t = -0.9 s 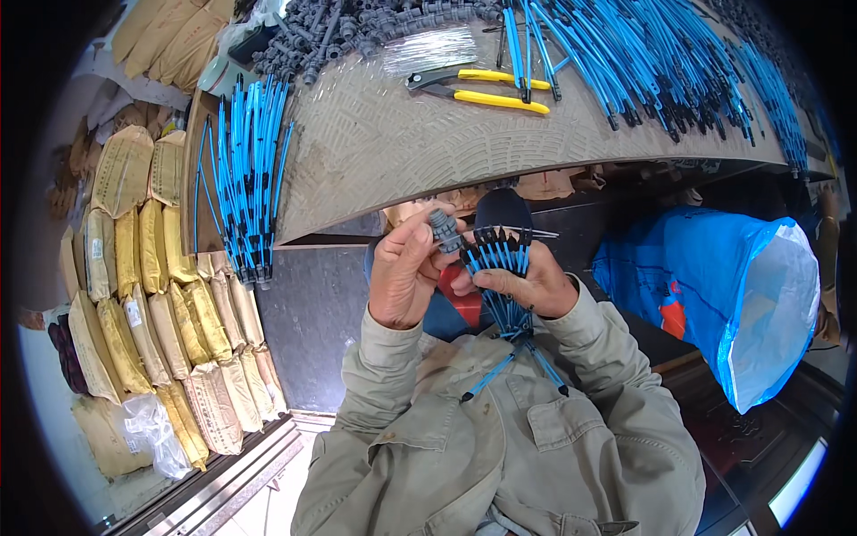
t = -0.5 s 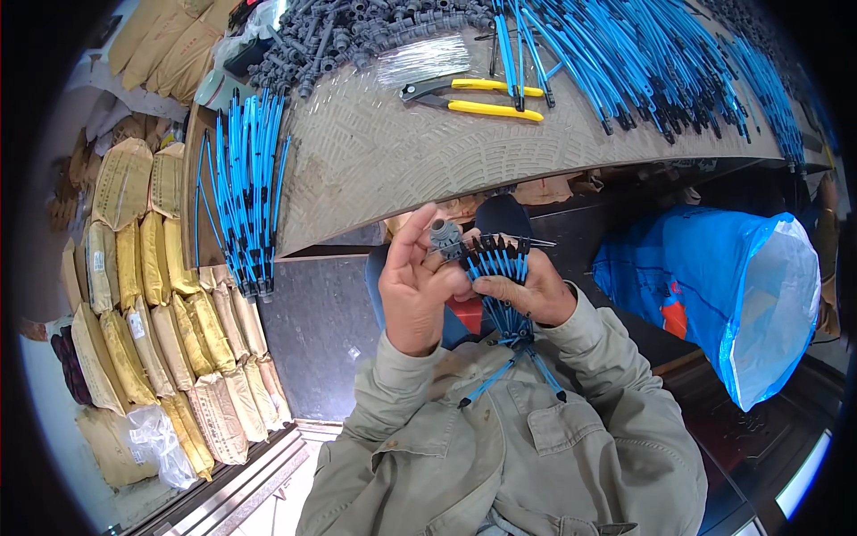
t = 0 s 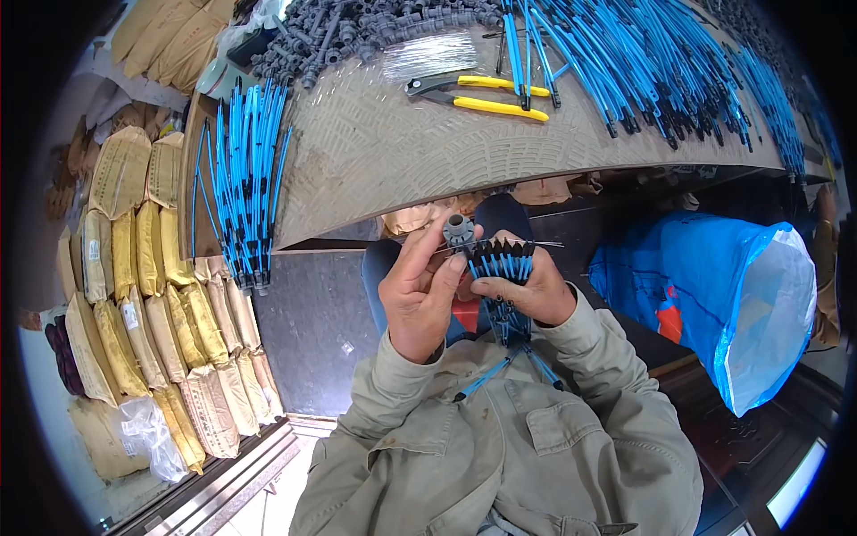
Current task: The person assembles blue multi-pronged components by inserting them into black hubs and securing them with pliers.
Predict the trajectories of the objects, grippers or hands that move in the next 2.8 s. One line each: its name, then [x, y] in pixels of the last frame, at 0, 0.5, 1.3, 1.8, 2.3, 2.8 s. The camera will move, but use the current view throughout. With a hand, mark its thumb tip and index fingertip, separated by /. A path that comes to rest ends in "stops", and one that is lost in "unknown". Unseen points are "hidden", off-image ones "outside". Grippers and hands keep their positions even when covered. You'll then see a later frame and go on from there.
gray plastic hub: [459, 233] [457, 240] [436, 245] [439, 254] [435, 274] [450, 291]
wired bundle of blue ribs with black tips: [502, 287] [501, 288] [490, 296] [492, 299] [491, 304] [495, 318]
left hand: [458, 261]/[447, 213] [463, 271]/[446, 222] [441, 264]/[433, 231] [440, 276]/[428, 233] [421, 294]/[432, 244] [441, 318]/[451, 271]
right hand: [479, 288]/[471, 256] [480, 288]/[472, 256] [468, 291]/[459, 261] [467, 297]/[466, 260] [469, 293]/[463, 260] [476, 328]/[476, 286]

